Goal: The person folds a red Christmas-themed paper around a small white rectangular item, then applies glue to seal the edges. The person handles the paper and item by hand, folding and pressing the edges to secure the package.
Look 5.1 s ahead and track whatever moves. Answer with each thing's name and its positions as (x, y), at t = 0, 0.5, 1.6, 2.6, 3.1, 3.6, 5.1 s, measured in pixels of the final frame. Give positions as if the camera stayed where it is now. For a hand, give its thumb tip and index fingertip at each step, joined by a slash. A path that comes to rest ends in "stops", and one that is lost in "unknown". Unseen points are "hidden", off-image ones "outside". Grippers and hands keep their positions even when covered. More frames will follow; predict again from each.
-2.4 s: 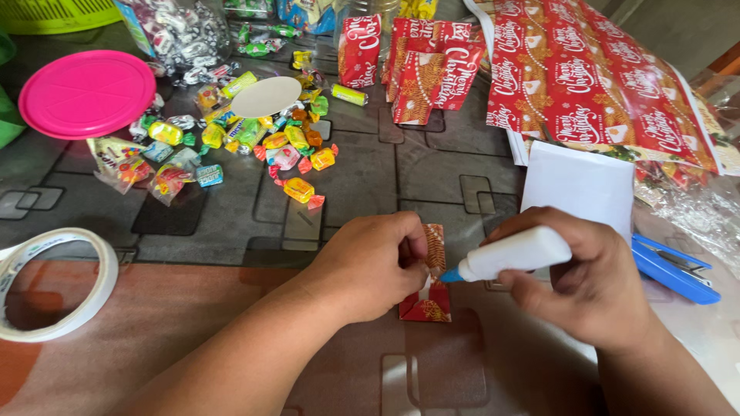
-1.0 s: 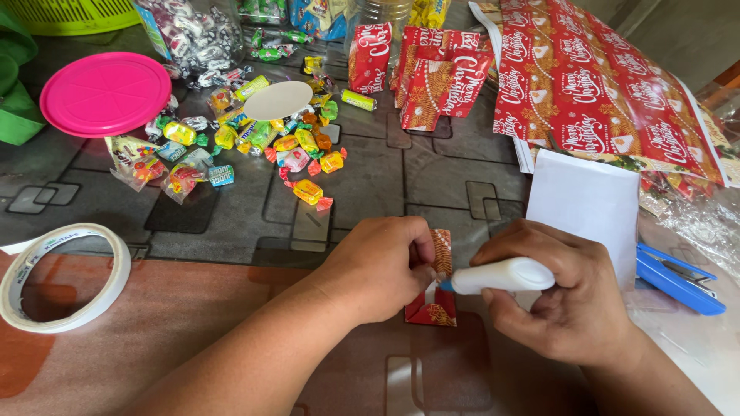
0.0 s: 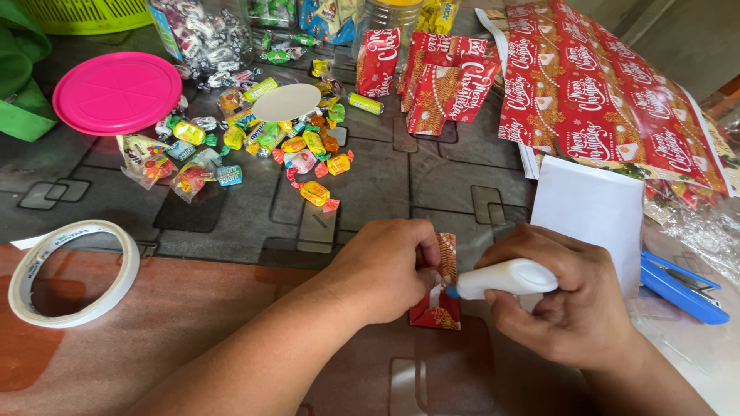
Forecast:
white glue bottle with blue nozzle: (506, 278) (505, 277) (516, 233) (508, 236) (507, 234) (505, 263) (503, 271)
right hand: (494, 294)/(488, 265) (495, 293)/(488, 263) (509, 243)/(514, 209) (504, 244)/(506, 220) (504, 237)/(501, 220) (493, 275)/(508, 238) (492, 281)/(503, 246)

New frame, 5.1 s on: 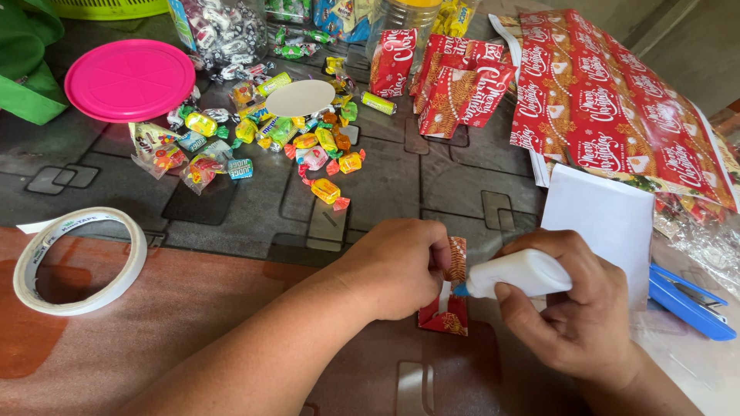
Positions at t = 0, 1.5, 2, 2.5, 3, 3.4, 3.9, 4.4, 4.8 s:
white glue bottle with blue nozzle: (516, 275) (495, 297) (494, 303) (494, 309) (493, 309) (542, 255) (526, 262) (508, 285) (511, 289)
left hand: (434, 277)/(439, 267) (437, 282)/(438, 268) (434, 288)/(437, 275) (435, 282)/(436, 277) (430, 283)/(435, 275) (436, 309)/(441, 275) (440, 342)/(447, 283) (427, 324)/(449, 263) (425, 327)/(456, 244)
right hand: (504, 285)/(517, 250) (474, 299)/(497, 268) (471, 302)/(492, 273) (473, 305)/(495, 278) (472, 306)/(493, 278) (542, 263)/(545, 235) (520, 272)/(519, 245) (501, 302)/(498, 266) (505, 308)/(504, 270)

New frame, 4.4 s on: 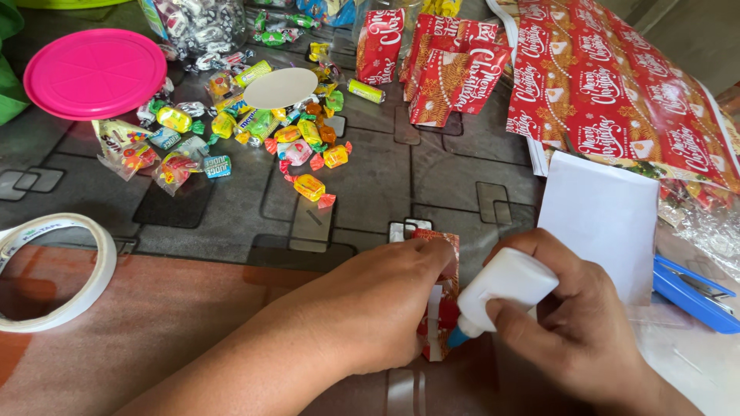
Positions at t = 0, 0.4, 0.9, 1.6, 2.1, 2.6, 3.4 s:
white glue bottle with blue nozzle: (504, 290) (507, 295) (515, 290) (478, 296) (484, 306) (488, 309) (492, 310)
left hand: (418, 333)/(441, 266) (416, 336)/(448, 246) (420, 340)/(443, 260) (402, 326)/(440, 277) (400, 334)/(438, 278) (401, 328)/(442, 275) (397, 332)/(435, 272)
right hand: (497, 308)/(493, 269) (501, 315)/(499, 274) (509, 307)/(506, 270) (468, 309)/(468, 276) (478, 321)/(473, 284) (482, 324)/(474, 289) (486, 328)/(476, 290)

